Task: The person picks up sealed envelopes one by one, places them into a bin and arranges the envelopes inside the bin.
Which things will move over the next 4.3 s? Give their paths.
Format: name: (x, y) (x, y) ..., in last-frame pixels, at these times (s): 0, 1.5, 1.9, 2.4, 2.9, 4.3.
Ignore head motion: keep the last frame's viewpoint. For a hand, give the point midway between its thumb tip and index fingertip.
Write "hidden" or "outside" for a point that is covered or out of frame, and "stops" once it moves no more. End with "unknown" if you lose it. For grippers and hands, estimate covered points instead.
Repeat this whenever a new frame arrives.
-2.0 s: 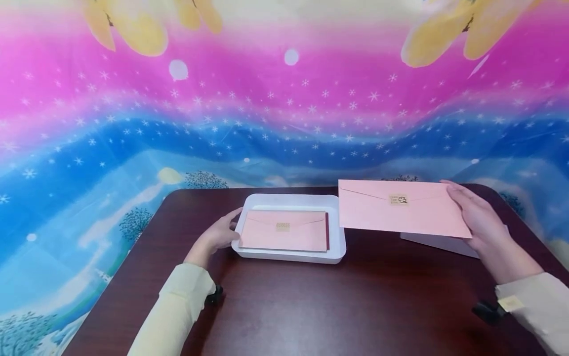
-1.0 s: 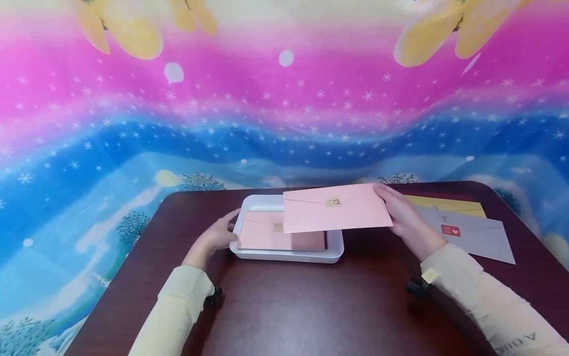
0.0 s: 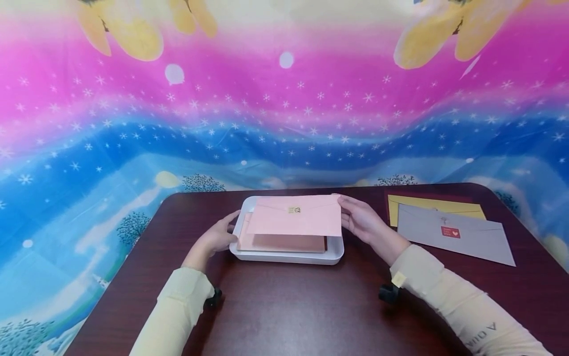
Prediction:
pink envelope with gold sticker: (296, 216) (283, 227) (282, 233) stops
right hand: (340, 198) (332, 202) (330, 202) (330, 200) (339, 190) (434, 199)

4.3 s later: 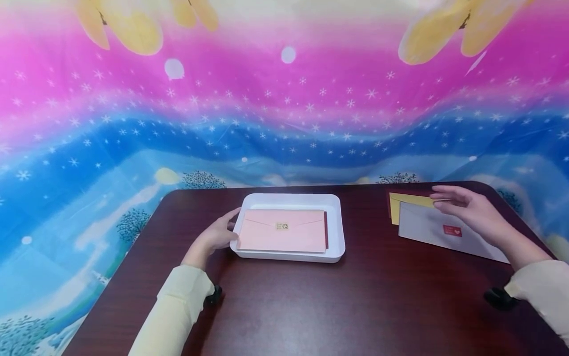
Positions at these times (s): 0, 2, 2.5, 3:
gray envelope with red sticker: (453, 232) hidden hidden (442, 234)

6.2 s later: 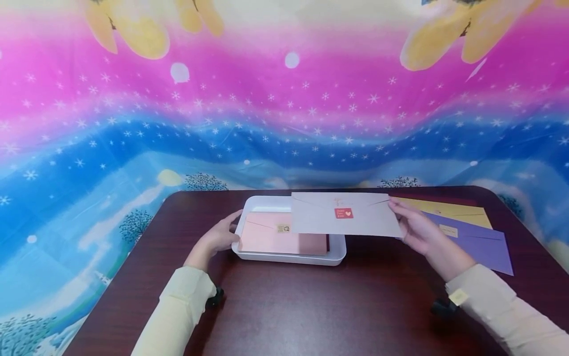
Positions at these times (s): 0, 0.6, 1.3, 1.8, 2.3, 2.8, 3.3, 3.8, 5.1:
gray envelope with red sticker: hidden (316, 218) (303, 218) (293, 221) (288, 225) (287, 225) (288, 229) stops

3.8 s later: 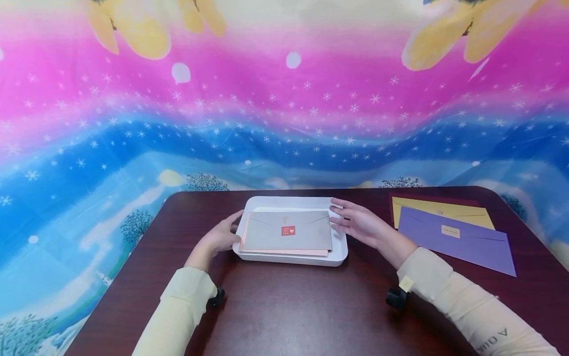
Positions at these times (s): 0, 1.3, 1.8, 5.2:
right hand: (337, 206) (368, 193) (400, 192) unknown

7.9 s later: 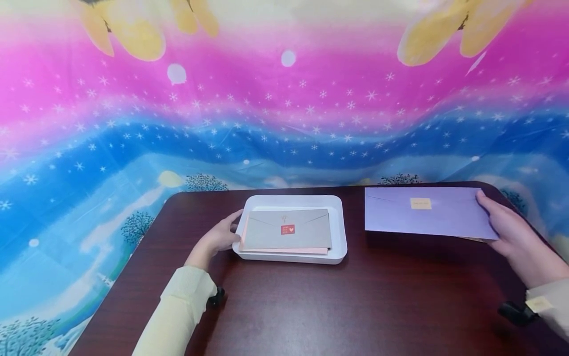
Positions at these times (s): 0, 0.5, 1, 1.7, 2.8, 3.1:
purple envelope with yellow sticker: hidden hidden (353, 213) (323, 217) (295, 223) (292, 228)

